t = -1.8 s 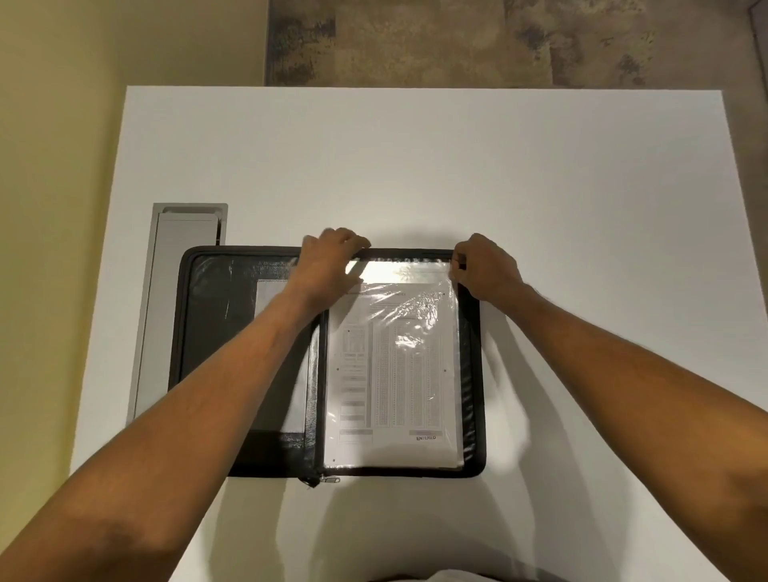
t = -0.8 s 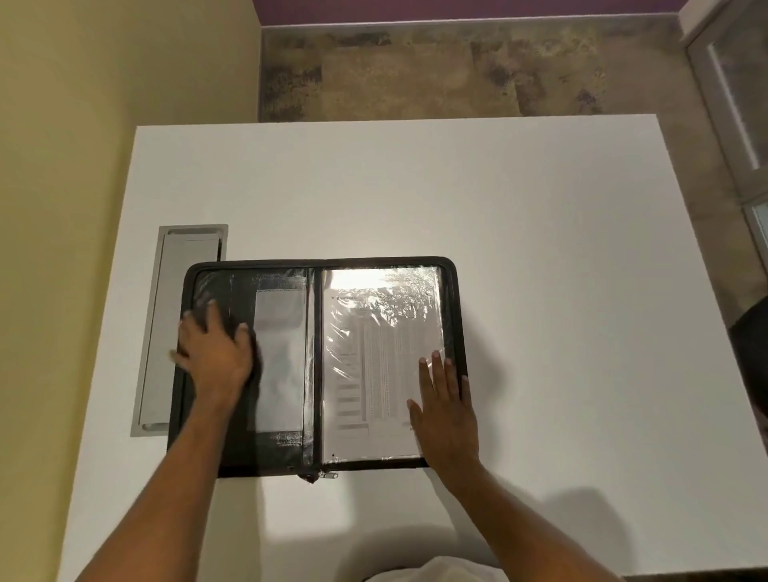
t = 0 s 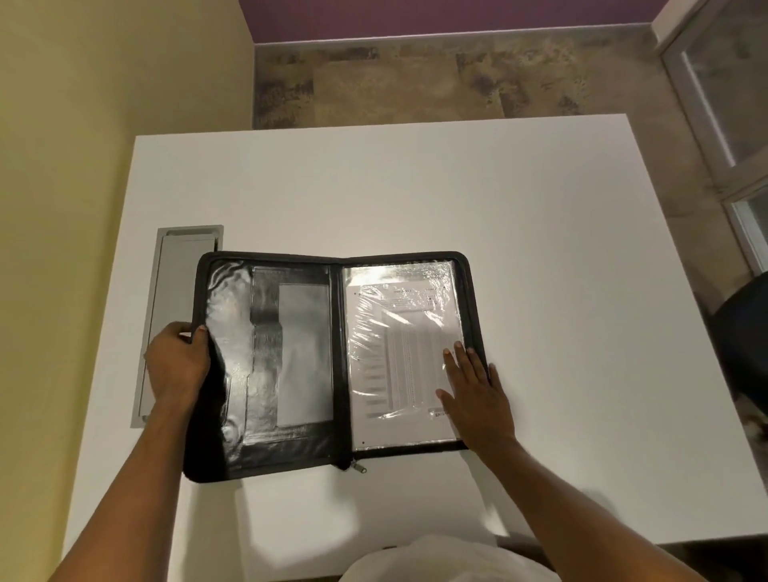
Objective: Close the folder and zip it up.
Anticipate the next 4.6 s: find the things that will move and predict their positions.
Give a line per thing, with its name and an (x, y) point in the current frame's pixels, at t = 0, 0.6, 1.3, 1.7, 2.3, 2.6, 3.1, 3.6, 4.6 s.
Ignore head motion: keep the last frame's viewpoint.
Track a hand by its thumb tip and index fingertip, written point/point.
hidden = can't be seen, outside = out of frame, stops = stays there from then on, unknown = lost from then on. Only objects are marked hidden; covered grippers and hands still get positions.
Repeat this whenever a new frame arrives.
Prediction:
black zippered portfolio folder: (342, 362) (388, 385) (451, 368) (447, 359) (445, 358) (454, 364) (450, 363) (452, 366) (440, 362)
left hand: (202, 327)/(194, 330) (246, 325)/(244, 327) (443, 415)/(446, 347) (468, 431)/(470, 362) (450, 429)/(448, 382) (403, 475)/(400, 440) (392, 485)/(394, 489) (388, 494)/(390, 500) (498, 492)/(524, 426)
right hand: (443, 388)/(451, 349) (466, 399)/(477, 354) (493, 395)/(498, 343) (519, 396)/(524, 362) (507, 434)/(506, 403) (464, 472)/(464, 477) (407, 498)/(404, 487) (415, 487)/(419, 492) (523, 468)/(518, 472)

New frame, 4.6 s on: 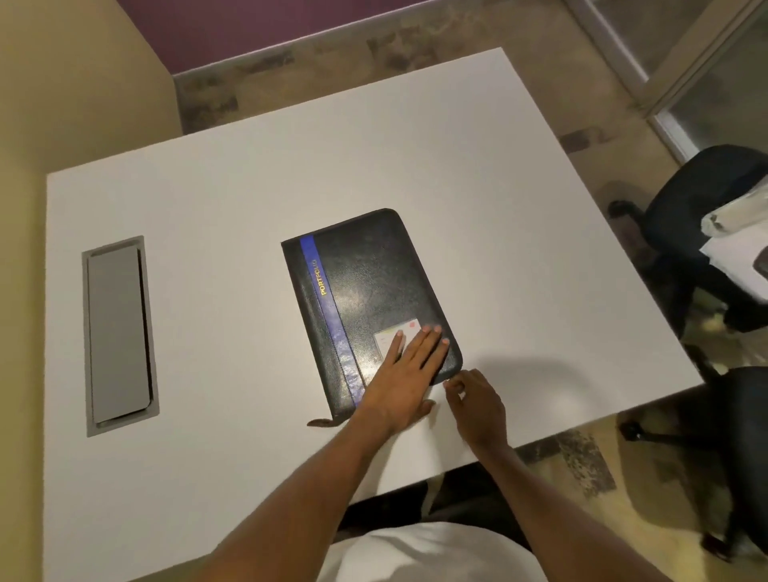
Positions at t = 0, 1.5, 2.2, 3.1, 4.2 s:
black zippered portfolio folder: (370, 310) (374, 308) (374, 303) (372, 299) (360, 290)
left hand: (433, 407)/(441, 340) (434, 380)/(451, 346) (425, 302)/(417, 274) (359, 221)/(350, 222) (303, 243)/(279, 235)
right hand: (454, 381)/(452, 387) (429, 252)/(436, 252) (407, 209)/(412, 211) (378, 201)/(380, 200) (303, 221)/(305, 219)

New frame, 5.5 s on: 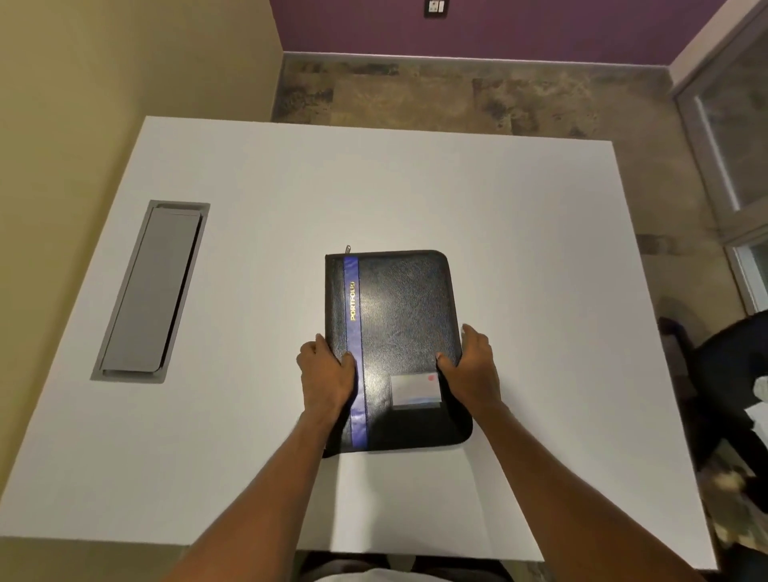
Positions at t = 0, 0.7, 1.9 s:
black zippered portfolio folder: (395, 348) (355, 300) (305, 245)
left hand: (345, 357)/(329, 352) (307, 314)/(298, 297) (268, 282)/(256, 268)
right hand: (442, 356)/(466, 331) (407, 329)/(409, 310) (350, 291)/(356, 269)

